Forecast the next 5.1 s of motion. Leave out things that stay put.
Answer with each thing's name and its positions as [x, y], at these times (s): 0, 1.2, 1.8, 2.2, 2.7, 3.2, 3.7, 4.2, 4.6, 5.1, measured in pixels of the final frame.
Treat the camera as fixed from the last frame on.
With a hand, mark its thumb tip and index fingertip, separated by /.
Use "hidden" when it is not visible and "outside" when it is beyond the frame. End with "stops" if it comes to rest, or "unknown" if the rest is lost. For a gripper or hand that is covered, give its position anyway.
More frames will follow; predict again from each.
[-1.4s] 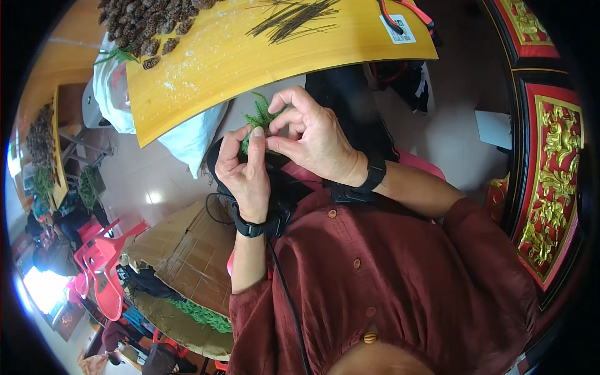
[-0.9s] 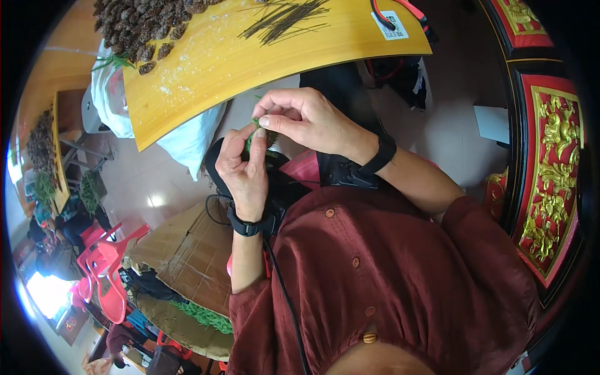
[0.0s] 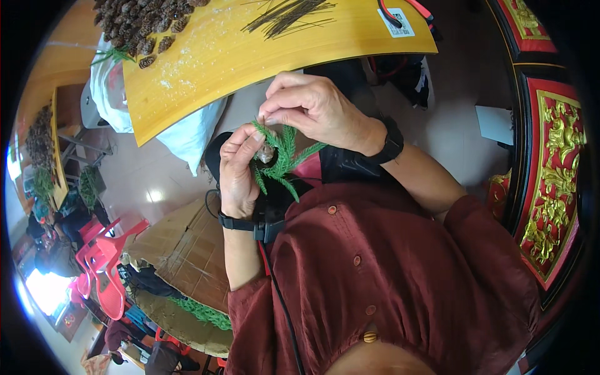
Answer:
green sprig ornament with pine cone: [276, 157] [250, 128] [239, 165] [231, 181] [236, 193] [242, 208] [246, 206] [253, 187] [256, 201] [260, 180]
red and black pliers: [396, 7] [396, 7] outside outside [293, 102] [273, 132] [278, 133] [279, 123] [281, 133] [288, 128]
left hand: [260, 135]/[266, 132] [254, 126]/[251, 123] [224, 152]/[222, 151] [214, 161]/[215, 159] [211, 164]/[214, 159] [223, 181]/[229, 176] [228, 180]/[237, 170] [236, 159]/[238, 154] [243, 175]/[251, 164] [241, 155]/[244, 150]
right hand: [271, 119]/[267, 114] [267, 121]/[267, 116] outside [370, 18]/outside [288, 127]/[272, 109] [282, 145]/[257, 135] [287, 152]/[275, 141] [295, 135]/[279, 122] [286, 140]/[271, 131] [306, 148]/[299, 135]

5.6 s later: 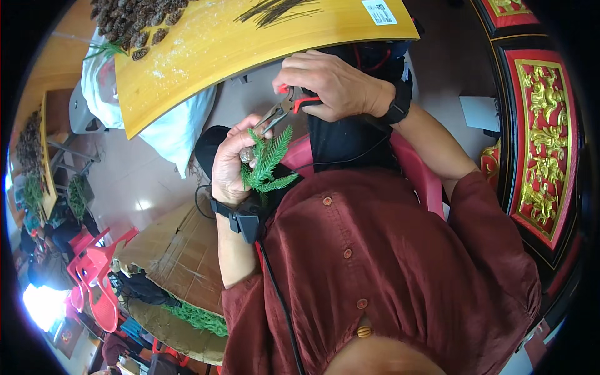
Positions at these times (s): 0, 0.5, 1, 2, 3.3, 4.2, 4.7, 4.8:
green sprig ornament with pine cone: [264, 161] [269, 147] [269, 151] [272, 160] [256, 112] [262, 120] [266, 124] [266, 128]
red and black pliers: [286, 106] [290, 99] [300, 100] [294, 107] [280, 99] [282, 100] [282, 94] [282, 94]
left hand: [250, 132]/[259, 128] [251, 114]/[254, 109] [251, 120]/[256, 112] [258, 137]/[267, 134] [246, 100]/[243, 97] [249, 101]/[250, 100] [254, 102]/[255, 100] [255, 105]/[255, 103]
right hand: [300, 103]/[286, 89] [308, 109]/[305, 96] [318, 105]/[307, 92] [302, 103]/[295, 90] [294, 111]/[298, 106] [293, 112]/[298, 106] [304, 103]/[306, 95] [304, 100]/[307, 92]

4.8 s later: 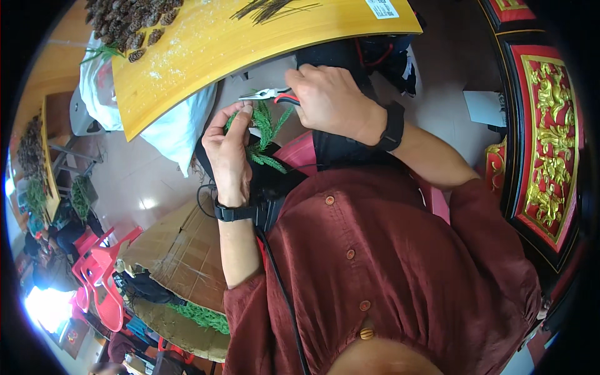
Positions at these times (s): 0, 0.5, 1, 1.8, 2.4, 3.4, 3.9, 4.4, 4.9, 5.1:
green sprig ornament with pine cone: [260, 130] [239, 139] [242, 126] [247, 132] [245, 127] [254, 123] [226, 111] [227, 108] [229, 110] [232, 110]
red and black pliers: [276, 94] [234, 110] [265, 111] [264, 111] [262, 108] [271, 98] [267, 111] [267, 106] [266, 106] [271, 104]
left hand: [246, 107]/[247, 104] [216, 123]/[217, 119] [232, 123]/[229, 115] [236, 120]/[232, 112] [236, 115]/[229, 111] [239, 117]/[239, 110] [238, 118]/[224, 110] [241, 114]/[227, 106] [245, 115]/[230, 112] [246, 114]/[233, 111]
right hand: [299, 98]/[301, 90] [258, 92]/[255, 82] [297, 133]/[279, 124] [295, 125]/[297, 117] [289, 124]/[295, 114] [284, 115]/[287, 104] [277, 122]/[278, 109] [279, 120]/[282, 111] [286, 121]/[292, 111] [292, 115]/[296, 106]

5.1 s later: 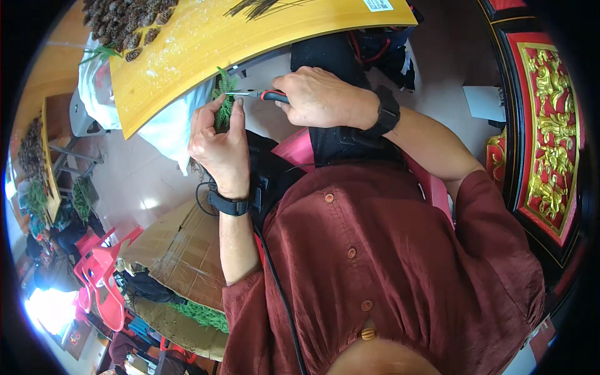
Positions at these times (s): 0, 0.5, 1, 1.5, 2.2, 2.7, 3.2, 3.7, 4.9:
green sprig ornament with pine cone: [225, 103] [246, 113] [252, 120] [251, 117] [211, 25] hidden hidden hidden hidden
red and black pliers: [262, 94] [264, 87] [266, 88] [266, 86] [273, 11] hidden outside outside outside
loose green pine sprig: [101, 53] [101, 53] [101, 53] [101, 53] [101, 53] [101, 53] [101, 53] [101, 53] [108, 42]
left hand: [236, 104]/[223, 101] [238, 103]/[233, 96] [237, 102]/[240, 96] [231, 97]/[233, 91] [163, 90]/[164, 70] [158, 102]/[168, 87] [193, 86]/[197, 76] [210, 111]/[208, 101] [70, 74]/[70, 78]
right hand: [282, 104]/[286, 96] [281, 102]/[287, 90] [284, 100]/[288, 88] [284, 96]/[287, 82] outside unknown

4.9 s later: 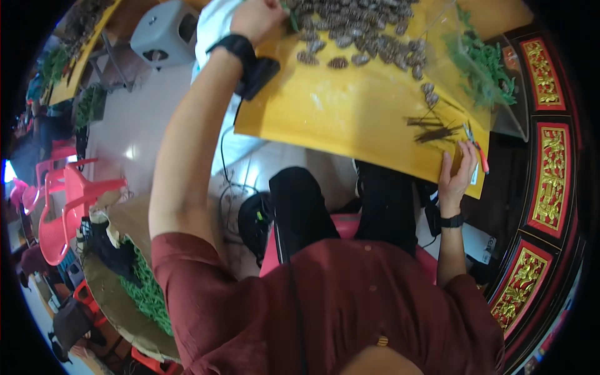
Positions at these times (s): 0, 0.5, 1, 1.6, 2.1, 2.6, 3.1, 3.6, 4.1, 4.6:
loose green pine sprig: [292, 15] [293, 26] [294, 38] [372, 91] stops
large white woven sack: [220, 94] [220, 94] [224, 76] [228, 56] [186, 96] [167, 118] [158, 122] [167, 107] [204, 76] [207, 75]
left hand: [289, 17]/[276, 17] [262, 41]/[258, 47] [300, 57]/[297, 51] [219, 93]/[232, 72] [160, 143]/[167, 130] [141, 186]/[145, 183] [126, 186]/[129, 180] [206, 97]/[209, 92] [239, 70]/[239, 60] [245, 70]/[242, 62]
right hand: [447, 154]/[459, 143] [430, 157]/[437, 149] [446, 152]/[452, 142] unknown

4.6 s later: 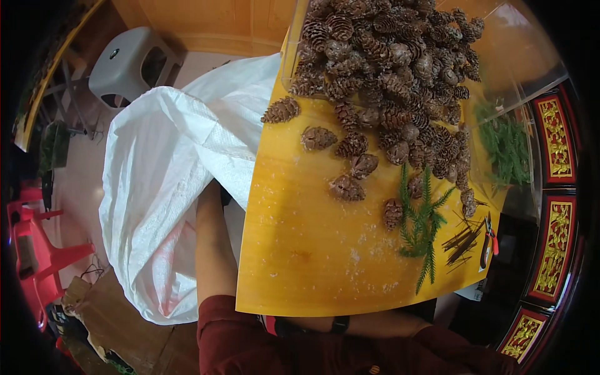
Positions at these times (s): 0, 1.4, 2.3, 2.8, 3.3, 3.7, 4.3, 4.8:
loose green pine sprig: [422, 225] [422, 225] [422, 225] [422, 225] [474, 187] stops
large white woven sack: [173, 187] [188, 234] stops
bunch of green pine sprigs: hidden [162, 147] [371, 148] [418, 170] [409, 182] stops
left hand: [231, 163]/[227, 145] outside unknown
right hand: [279, 294]/[277, 283] outside [487, 374]/[491, 369] [492, 364]/[495, 361] [476, 358]/[475, 355] [479, 358]/[481, 355] [520, 326]/[523, 323] [520, 322]/[524, 318]

